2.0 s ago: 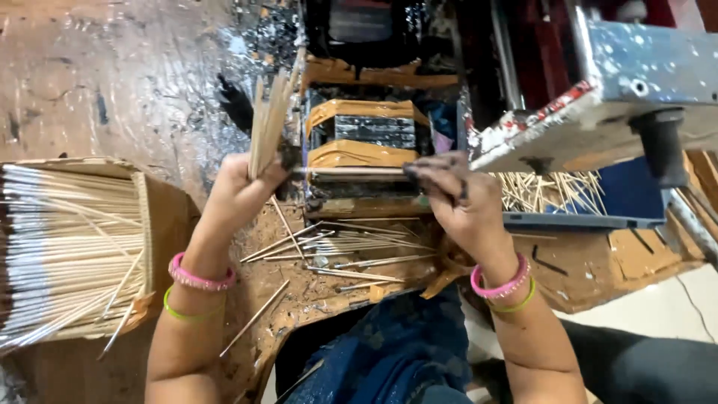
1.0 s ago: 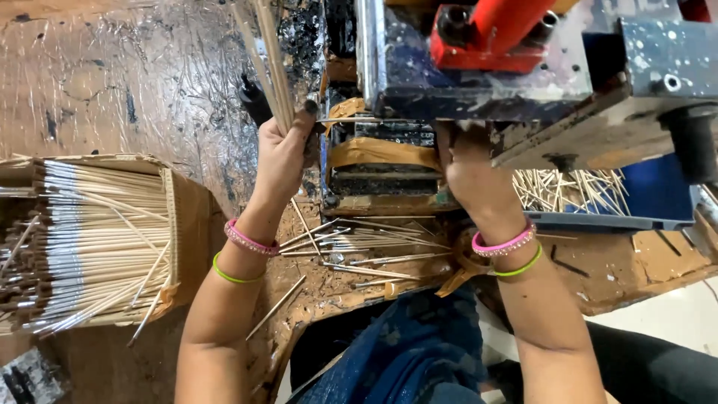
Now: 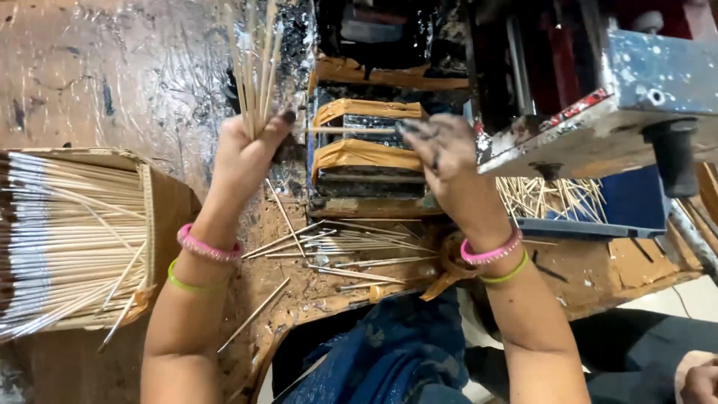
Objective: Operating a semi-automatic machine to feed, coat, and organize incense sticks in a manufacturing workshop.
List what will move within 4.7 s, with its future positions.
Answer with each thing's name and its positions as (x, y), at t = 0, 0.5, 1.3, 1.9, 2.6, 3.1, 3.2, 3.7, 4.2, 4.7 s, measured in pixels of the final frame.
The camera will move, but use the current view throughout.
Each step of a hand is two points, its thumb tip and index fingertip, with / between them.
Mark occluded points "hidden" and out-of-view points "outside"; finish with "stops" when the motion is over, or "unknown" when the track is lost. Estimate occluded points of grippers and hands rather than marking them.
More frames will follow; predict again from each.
small bunch of wooden-handled brushes: (255, 73) (269, 55) (354, 222) (260, 47) (252, 90) (356, 225) (337, 189) (256, 38) (262, 45) (230, 172)
thin wooden-handled brush: (353, 130) (326, 114) hidden hidden hidden hidden hidden hidden hidden hidden
thin wooden-handled brush: hidden hidden hidden hidden hidden (405, 222) (386, 202) (357, 103) hidden hidden
left hand: (286, 130)/(289, 145) (304, 99)/(299, 118) (323, 234)/(322, 233) (297, 92)/(296, 115) (265, 114)/(281, 126) (338, 228)/(337, 226) (320, 208)/(320, 212) (292, 92)/(291, 109) (292, 89)/(286, 111) (255, 178)/(259, 188)
right hand: (421, 155)/(406, 131) (429, 159)/(432, 135) (461, 237)/(471, 220) (425, 138)/(413, 124) (438, 163)/(433, 141) (456, 228)/(460, 206) (448, 206)/(451, 192) (433, 146)/(425, 120) (423, 124)/(423, 90) (509, 212)/(523, 196)

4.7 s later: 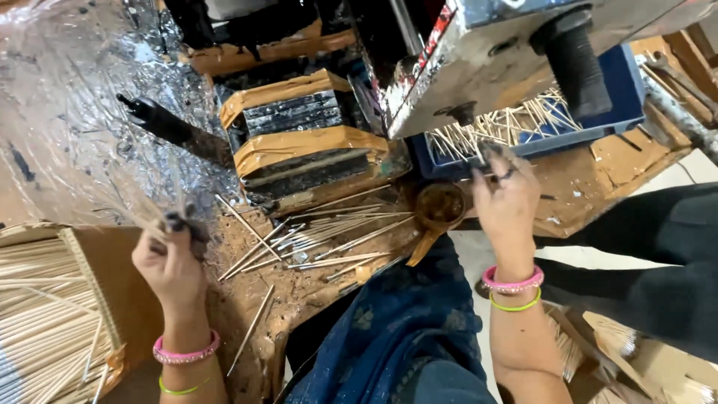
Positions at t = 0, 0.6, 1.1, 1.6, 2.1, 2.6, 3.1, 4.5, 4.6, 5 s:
small bunch of wooden-handled brushes: (151, 222) (95, 74) (133, 60) (127, 159) (242, 183) (137, 57) (140, 67) hidden hidden hidden
thin wooden-handled brush: hidden (234, 124) (213, 119) (352, 124) hidden hidden hidden hidden hidden hidden
thin wooden-handled brush: hidden hidden hidden hidden (302, 198) (250, 99) hidden hidden hidden hidden
left hand: (183, 218)/(192, 227) (159, 121)/(172, 133) (173, 94)/(180, 90) (145, 182)/(156, 171) (242, 218)/(248, 225) (186, 107)/(188, 128) (180, 110)/(186, 136) (183, 100)/(194, 121) (182, 99)/(192, 122) (163, 120)/(186, 131)
right hand: (465, 171)/(476, 150) (317, 125)/(290, 106) (347, 128)/(340, 103) (415, 153)/(419, 139) (369, 186)/(365, 169) (336, 119)/(303, 87) (343, 89)/(320, 55) (349, 123)/(347, 117) (346, 125)/(342, 111) (335, 99)/(336, 84)

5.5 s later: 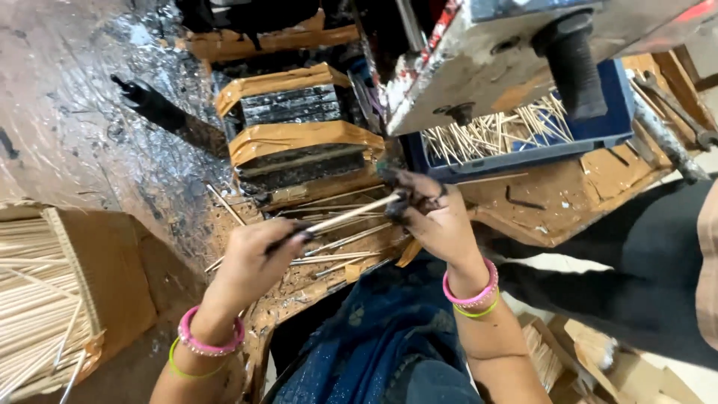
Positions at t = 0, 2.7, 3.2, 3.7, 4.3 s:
large bunch of wooden-handled brushes: hidden hidden (161, 194) (97, 66) (88, 57)
thin wooden-handled brush: hidden hidden (291, 205) (250, 108) hidden
left hand: (284, 231)/(284, 227) (104, 341)/(89, 325) (215, 238)/(214, 211) (176, 113)/(173, 108) (182, 111)/(183, 107)
right hand: (408, 201)/(409, 176) (453, 165)/(459, 147) (363, 179)/(357, 172) (337, 119)/(308, 94) (342, 128)/(331, 99)

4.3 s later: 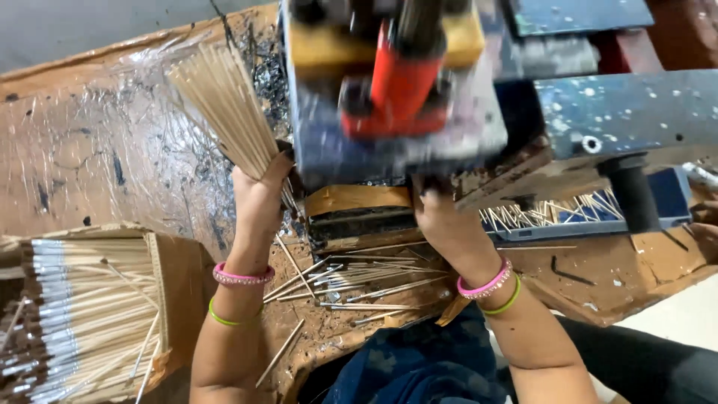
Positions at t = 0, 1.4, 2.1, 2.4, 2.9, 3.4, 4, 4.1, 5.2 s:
large bunch of wooden-handled brushes: (233, 118) (244, 222) (239, 132) (234, 157) (345, 264) (239, 129) (232, 124) (226, 146) (237, 122)
thin wooden-handled brush: hidden hidden hidden hidden (415, 266) (353, 164) hidden hidden hidden
left hand: (289, 161)/(291, 157) (298, 245)/(294, 225) (292, 165)/(290, 157) (286, 197)/(273, 180) (345, 288)/(353, 267) (286, 165)/(285, 162) (275, 163)/(278, 162) (278, 182)/(270, 170) (292, 161)/(286, 152)
right hand: (420, 186)/(415, 161) (430, 235)/(427, 222) (423, 196)/(419, 178) (438, 193)/(428, 175) (458, 261)/(454, 239) (418, 176)/(401, 157) (426, 170)/(421, 150) (423, 174)/(422, 162) (418, 174)/(402, 152)

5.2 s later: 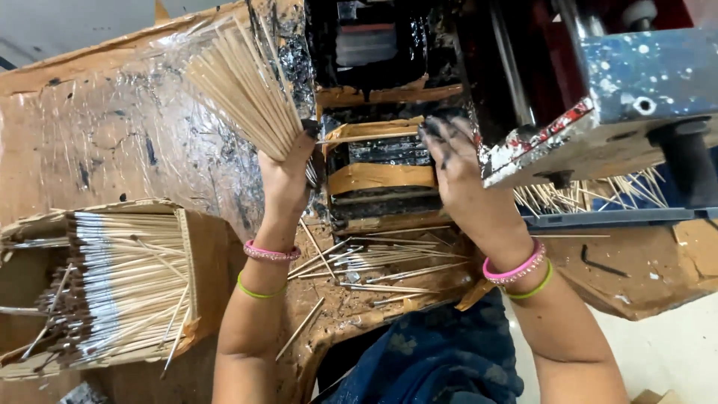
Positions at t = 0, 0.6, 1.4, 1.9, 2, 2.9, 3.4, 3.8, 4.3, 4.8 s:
large bunch of wooden-handled brushes: (252, 99) (254, 102) (328, 273) (253, 92) (259, 100) (224, 197) (202, 246) (207, 239) (330, 303) (226, 106)
thin wooden-handled brush: hidden hidden (407, 254) (375, 136) (385, 141) (485, 187) (544, 214) (558, 211) hidden hidden
thin wooden-handled brush: hidden hidden hidden hidden hidden hidden hidden hidden (407, 266) (353, 144)
left hand: (308, 140)/(302, 131) (299, 147)/(293, 129) (322, 256)/(323, 254) (310, 136)/(305, 128) (311, 136)/(305, 122) (284, 214)/(272, 200) (267, 241)/(251, 231) (262, 245)/(249, 236) (333, 282)/(338, 268) (292, 144)/(287, 138)
right hand: (439, 155)/(422, 132) (447, 145)/(448, 115) (462, 256)/(462, 228) (458, 167)/(441, 145) (458, 172)/(453, 153) (549, 210)/(554, 200) (602, 270)/(610, 258) (612, 270)/(621, 258) (476, 266)/(476, 235) (434, 162)/(411, 140)

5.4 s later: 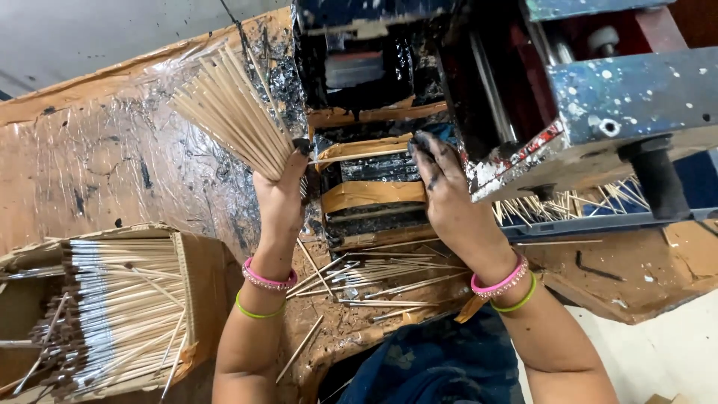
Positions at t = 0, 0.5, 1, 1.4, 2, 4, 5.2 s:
large bunch of wooden-handled brushes: (241, 121) (230, 119) (193, 213) (214, 255) (211, 257) hidden (260, 234)
thin wooden-handled brush: (359, 156) (395, 177) (435, 199) hidden hidden hidden hidden
left hand: (301, 158)/(297, 152) (291, 153)/(291, 154) (254, 228)/(251, 219) (257, 268)/(248, 257) (249, 264)/(237, 251) unknown
right hand: (432, 179)/(414, 146) (431, 164)/(433, 146) (510, 219)/(511, 205) (613, 194)/(708, 158) (624, 215)/(648, 170) (590, 191)/(687, 145) (249, 170)/(284, 131)

